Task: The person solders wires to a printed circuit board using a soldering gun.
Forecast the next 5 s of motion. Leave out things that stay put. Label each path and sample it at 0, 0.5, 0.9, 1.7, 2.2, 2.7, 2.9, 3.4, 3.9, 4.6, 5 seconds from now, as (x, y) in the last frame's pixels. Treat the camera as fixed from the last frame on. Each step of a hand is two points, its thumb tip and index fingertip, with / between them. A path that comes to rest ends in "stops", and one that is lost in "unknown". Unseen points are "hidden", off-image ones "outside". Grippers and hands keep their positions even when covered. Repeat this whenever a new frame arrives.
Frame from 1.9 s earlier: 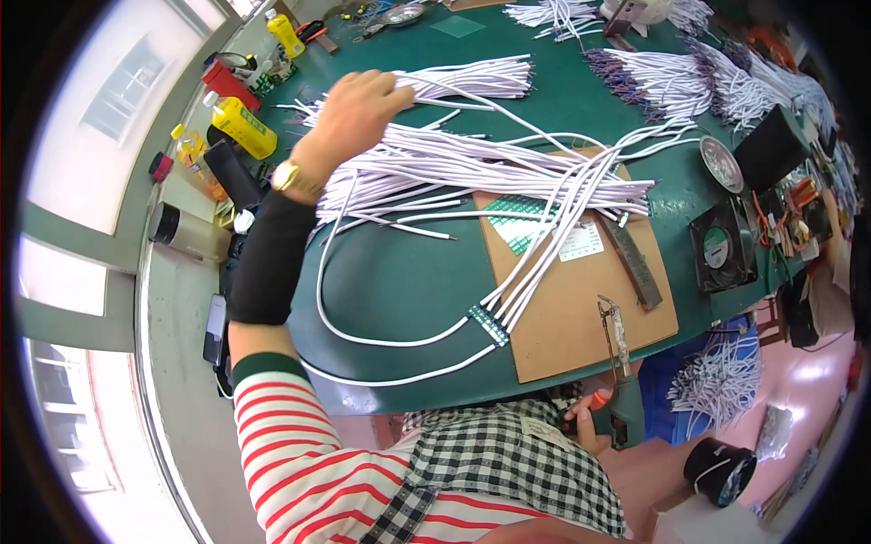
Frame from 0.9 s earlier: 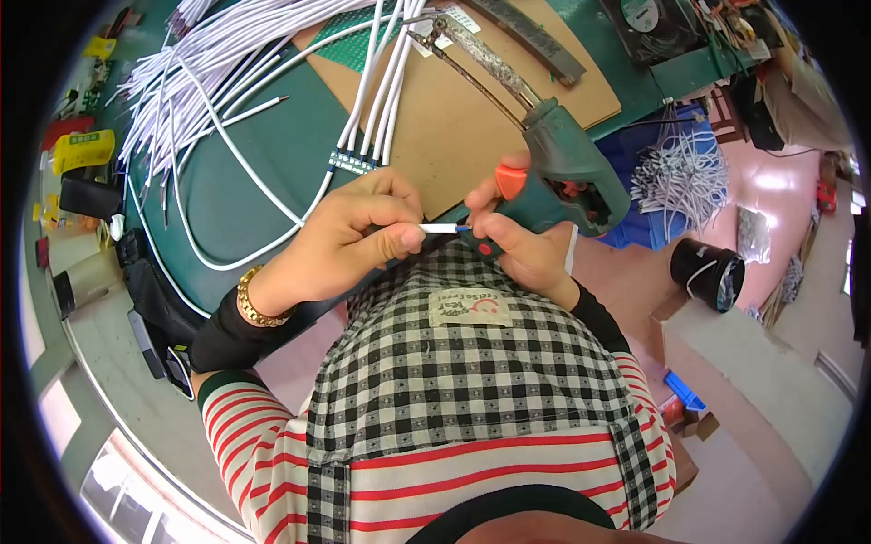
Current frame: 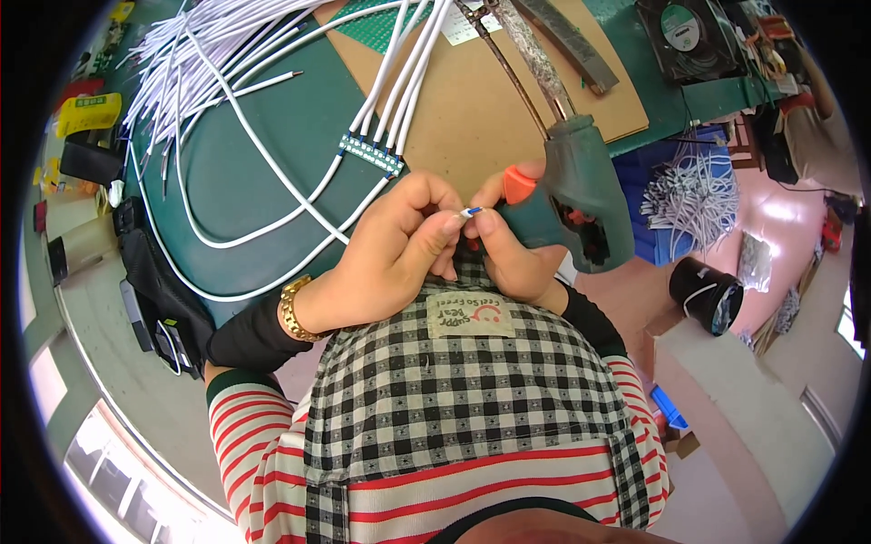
green soldering gun: (582, 184) (584, 189) (573, 181) (576, 182) (575, 178) (565, 204) (547, 230) (556, 225) (513, 133) (495, 118) (496, 126)
small green circuit board with attached cables: (372, 154) (372, 154) (372, 154) (372, 154) (372, 154) (372, 154) (372, 154) (372, 154) (372, 154) (355, 144) (358, 144)
white cable: (272, 166) (274, 166) (271, 170) (202, 196) (208, 200) (212, 205) stops
left hand: (455, 222)/(454, 219) (455, 218)/(452, 215) (456, 231)/(452, 229) (346, 181)/(332, 194) (349, 171)/(339, 178) (352, 171)/(340, 178) (350, 169)/(341, 176) (357, 169)/(346, 173) (357, 164)/(343, 174) (343, 159)/(330, 174) (348, 156)/(334, 169)
right hand: (470, 223)/(503, 168) (480, 214)/(517, 162) (482, 226)/(514, 168) (492, 218)/(515, 164) (494, 216)/(517, 166) (493, 240)/(505, 191) (486, 247)/(483, 215) (491, 245)/(495, 212) (449, 206)/(456, 144) (422, 199)/(431, 126) (427, 202)/(435, 130)

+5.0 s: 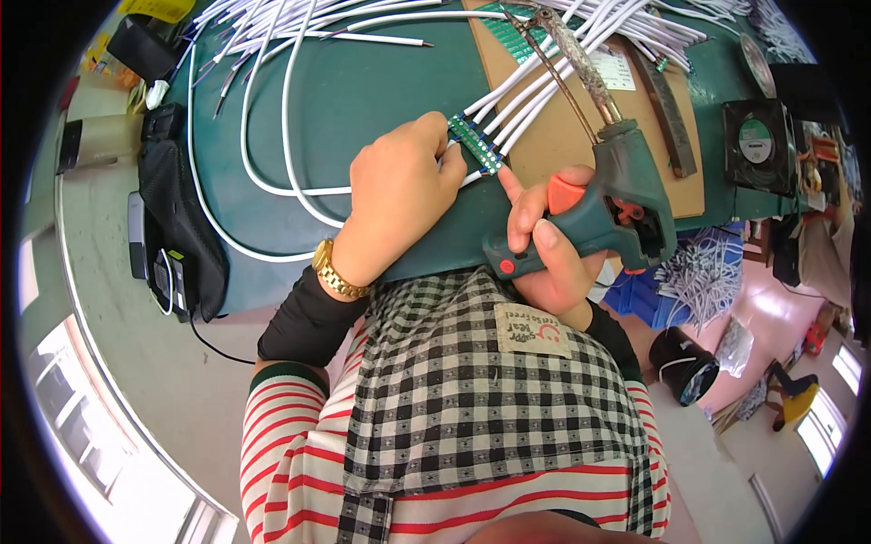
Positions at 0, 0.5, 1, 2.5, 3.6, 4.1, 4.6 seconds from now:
green soldering gun: (626, 188) (619, 273) (574, 275) (561, 240) (626, 118) hidden hidden
small green circuit board with attached cables: (475, 143) (479, 145) (478, 143) (424, 137) hidden hidden hidden
left hand: (451, 148)/(433, 155) (455, 145)/(434, 152) (452, 145)/(432, 150) (406, 142)/(390, 147) (439, 96)/(436, 86) (483, 70)/(480, 60) (533, 57)/(531, 46)
right hand: (543, 229)/(568, 165) (559, 281)/(571, 239) (531, 278)/(531, 273) (534, 263)/(539, 259) (593, 189)/(575, 146) unknown

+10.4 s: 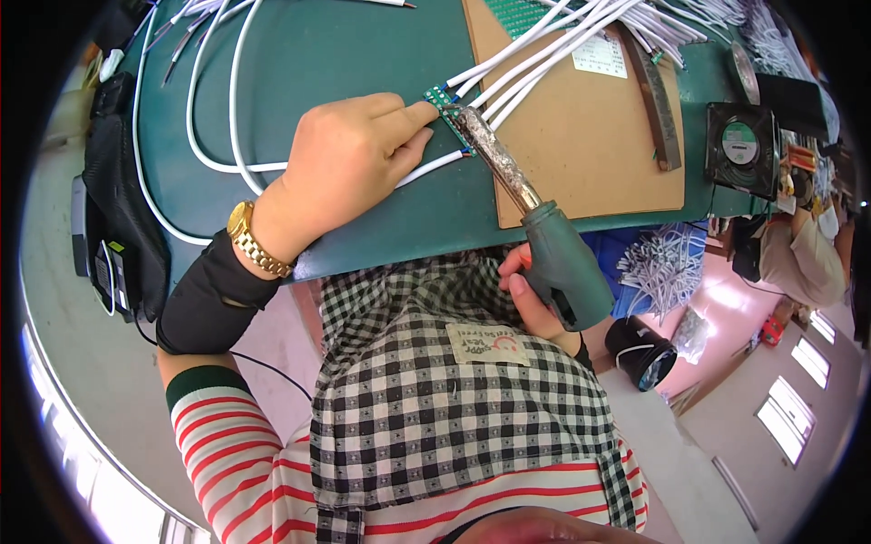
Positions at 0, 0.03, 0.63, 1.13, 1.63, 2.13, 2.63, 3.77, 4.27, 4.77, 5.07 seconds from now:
green soldering gun: (561, 261) (561, 261) (612, 282) (592, 262) (658, 259) (661, 278) (664, 277) (677, 237) (678, 283) (678, 289) (665, 289)
small green circuit board with attached cables: (452, 120) (452, 120) (452, 120) (452, 120) (470, 135) (511, 154) stops
white cable: hidden hidden (232, 112) (231, 113) (234, 108) (257, 104) (250, 97) stops
white cable: hidden hidden hidden hidden hidden hidden outside hidden outside (216, 106) (207, 145)
right hand: (511, 277)/(510, 261) (513, 276)/(511, 261) (542, 297)/(542, 269) (526, 286)/(539, 238) (593, 266)/(618, 227) (608, 278)/(634, 245) (614, 275)/(639, 244) (626, 228)/(646, 198) (630, 269)/(658, 238) (635, 283)/(659, 256) (617, 290)/(641, 258)

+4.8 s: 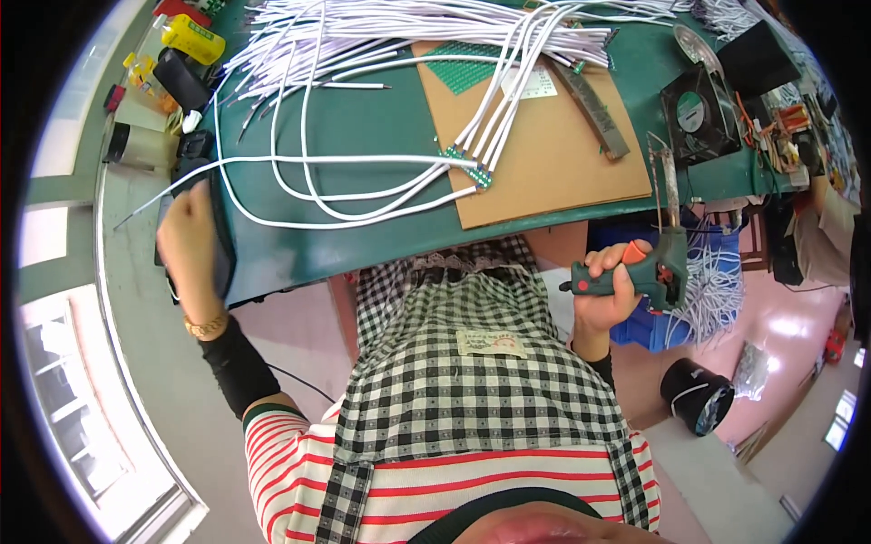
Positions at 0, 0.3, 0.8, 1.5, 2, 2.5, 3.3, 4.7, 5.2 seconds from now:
green soldering gun: (667, 265) (652, 268) (626, 243) (600, 211) (612, 226) (614, 220) (607, 249) (566, 287) (582, 292)
white cable: (279, 159) (277, 170) (311, 210) (332, 234) (334, 235) (318, 233) (302, 251) stops
left hand: (198, 192)/(195, 206) (442, 177)/(452, 155) (461, 212)/(464, 199) (496, 246)/(488, 243) (508, 255)/(499, 246) (482, 220)/(472, 216) (448, 187)/(440, 192) stops
right hand: (621, 269)/(640, 240) (604, 279)/(622, 245) (568, 262)/(584, 226) (523, 235)/(545, 189) (527, 238)/(557, 202) (544, 239)/(565, 199) (544, 268)/(565, 232) (524, 299)/(526, 294) (527, 304)/(531, 280)

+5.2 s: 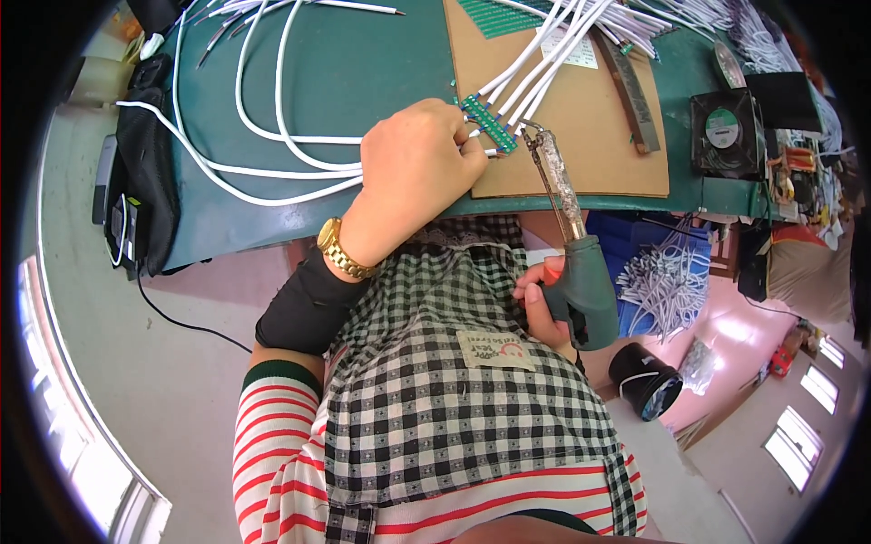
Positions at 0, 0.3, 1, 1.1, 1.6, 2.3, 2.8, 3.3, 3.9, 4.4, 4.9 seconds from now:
green soldering gun: (587, 286) (577, 277) (602, 273) (610, 261) (688, 187) (677, 176) (670, 186) (668, 186) (685, 194) (688, 205) (664, 188)
white cable: (265, 203) (265, 206) (267, 203) (265, 206) (240, 214) stops
white cable: hidden hidden hidden hidden hidden hidden outside hidden outside (231, 141) (241, 170)
left hand: (463, 141)/(451, 144) (463, 144)/(450, 147) (462, 141)/(449, 144) (462, 142)/(449, 145) (441, 53)/(416, 53) outside outside unknown
right hand: (523, 287)/(533, 263) (520, 286)/(527, 263) (538, 278)/(560, 245) (550, 268)/(573, 235) (637, 187)/(649, 153) (619, 175)/(636, 141) (611, 179)/(630, 151) (610, 178)/(627, 147) (627, 187)/(642, 154) (633, 191)/(653, 161) (596, 189)/(615, 156)

